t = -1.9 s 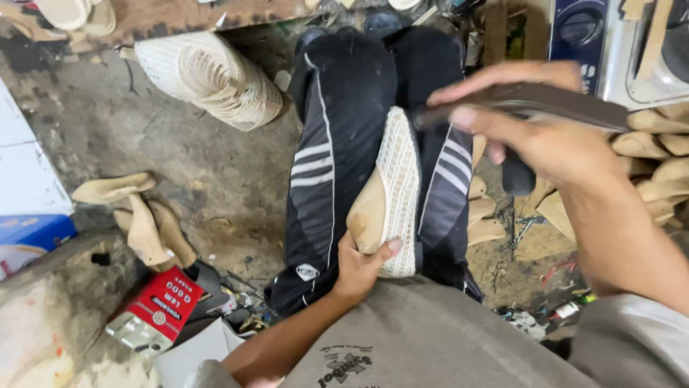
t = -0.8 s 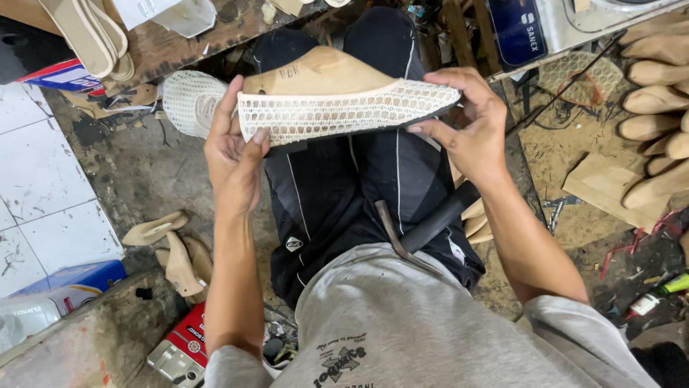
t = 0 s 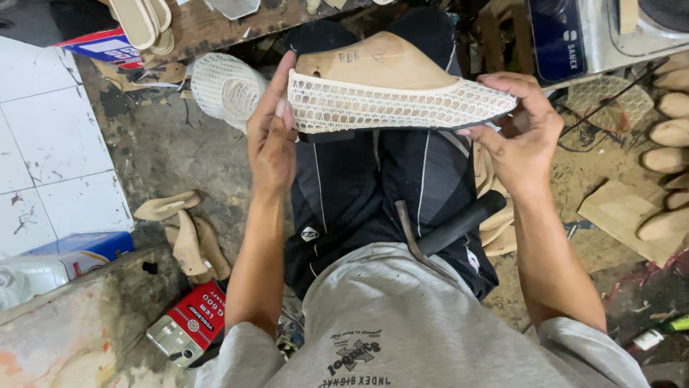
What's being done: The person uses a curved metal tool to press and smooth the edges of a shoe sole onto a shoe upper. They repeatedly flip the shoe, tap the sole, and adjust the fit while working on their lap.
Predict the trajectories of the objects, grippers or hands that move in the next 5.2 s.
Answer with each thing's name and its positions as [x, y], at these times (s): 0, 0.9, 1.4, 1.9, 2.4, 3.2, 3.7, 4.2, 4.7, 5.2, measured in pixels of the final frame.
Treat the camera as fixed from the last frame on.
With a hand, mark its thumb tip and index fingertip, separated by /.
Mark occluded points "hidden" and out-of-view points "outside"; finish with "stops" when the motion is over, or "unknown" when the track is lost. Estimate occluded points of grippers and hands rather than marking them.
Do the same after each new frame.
white mesh shoe with black sole on a wooden last: [393, 95] [414, 86] [440, 82] [438, 84] [394, 106] [357, 135] [374, 91] [372, 65] stops
curved metal hammer with black handle: [441, 235] [441, 235] [441, 235] [441, 235] [441, 235] [441, 235] [441, 235] [431, 221] [545, 86] [514, 95]
left hand: [281, 108]/[283, 62] [276, 107]/[312, 56] [401, 147]/[373, 83] [385, 137]/[357, 78] [363, 133]/[330, 59] [391, 137]/[336, 136] [389, 119]/[337, 68] [377, 100]/[416, 10] [370, 99]/[416, 11] [377, 90]/[416, 10]
right hand: [457, 128]/[485, 83] [480, 120]/[512, 80] [513, 116]/[555, 68] [495, 130]/[553, 84] [442, 148]/[467, 119] [368, 223]/[378, 162] [394, 180]/[412, 124] [452, 232]/[446, 206] [520, 109]/[533, 104] [472, 135]/[476, 129]

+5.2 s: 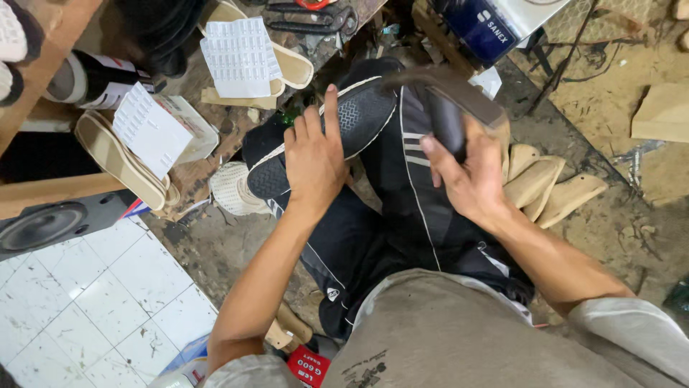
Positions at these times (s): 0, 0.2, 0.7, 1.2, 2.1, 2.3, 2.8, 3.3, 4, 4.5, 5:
white mesh shoe with black sole on a wooden last: [323, 135] [327, 135] [325, 135] [332, 130] [331, 122] [330, 121] [321, 121] [315, 122] [324, 107] [334, 103] [329, 103]
curved metal hammer with black handle: [445, 108] [445, 112] [439, 133] [409, 139] [396, 118] [378, 113] [326, 114] [287, 119] [201, 370] [387, 303] [314, 179]
left hand: [339, 148]/[329, 82] [341, 151]/[326, 89] [337, 142]/[325, 87] [286, 164]/[246, 150] [289, 147]/[265, 129] [293, 145]/[271, 133] [294, 141]/[271, 133] [294, 135]/[268, 128] [246, 144]/[261, 123] [255, 142]/[271, 122] [249, 139]/[265, 120]
right hand: [431, 154]/[437, 142] [456, 138]/[462, 124] [421, 167]/[425, 162] [401, 159]/[402, 133] [377, 125]/[373, 97] [369, 125]/[363, 105] [348, 129]/[332, 110] [318, 137]/[306, 120] [386, 230]/[338, 184] [373, 216]/[351, 175] [327, 179]/[332, 163]

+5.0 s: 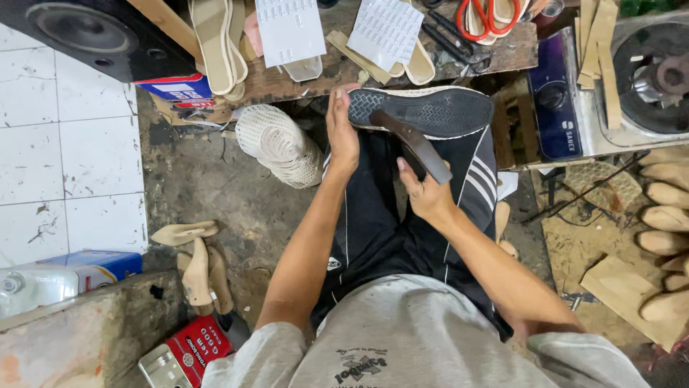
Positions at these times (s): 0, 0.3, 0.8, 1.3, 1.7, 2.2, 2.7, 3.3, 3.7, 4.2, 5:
white mesh shoe with black sole on a wooden last: [420, 111] [424, 114] [400, 117] [403, 121] [403, 120] [397, 139] [408, 143] [403, 141] [407, 142] [407, 154] [412, 161]
curved metal hammer with black handle: [415, 149] [390, 138] [495, 149] [616, 171] [555, 160] [469, 293] [465, 287] stops
left hand: [339, 94]/[357, 89] [327, 96]/[359, 91] [342, 100]/[340, 94] [344, 106]/[341, 97] [340, 103]/[336, 93] [295, 112]/[337, 93] [295, 115]/[340, 115] [305, 115]/[351, 113] [318, 112]/[364, 104] [434, 185]/[386, 98] [443, 196]/[399, 119]
right hand: [396, 163]/[403, 154] [376, 153]/[381, 138] [467, 168]/[472, 154] [563, 177]/[537, 173] [535, 166]/[514, 176] [496, 258]/[490, 262] [463, 183]/[492, 147] [450, 178]/[461, 139] [451, 177]/[465, 141] [430, 208]/[450, 128] [424, 216]/[438, 158]

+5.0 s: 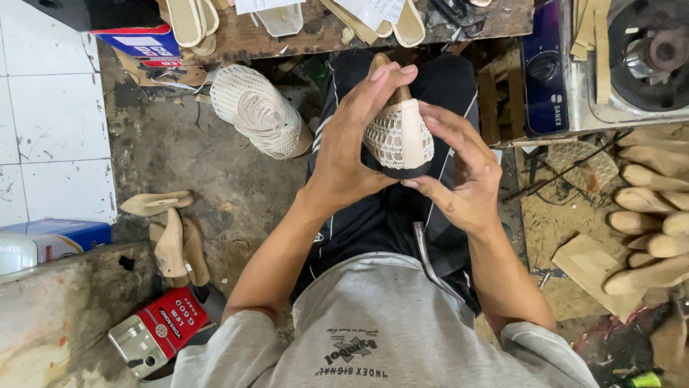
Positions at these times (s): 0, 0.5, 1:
white mesh shoe with black sole on a wooden last: [396, 124] [390, 146] [401, 138]
left hand: [426, 165]/[382, 72] [427, 188]/[386, 109] [434, 170]/[393, 98]
right hand: [406, 185]/[424, 122] [405, 202]/[419, 145] [409, 193]/[430, 133]

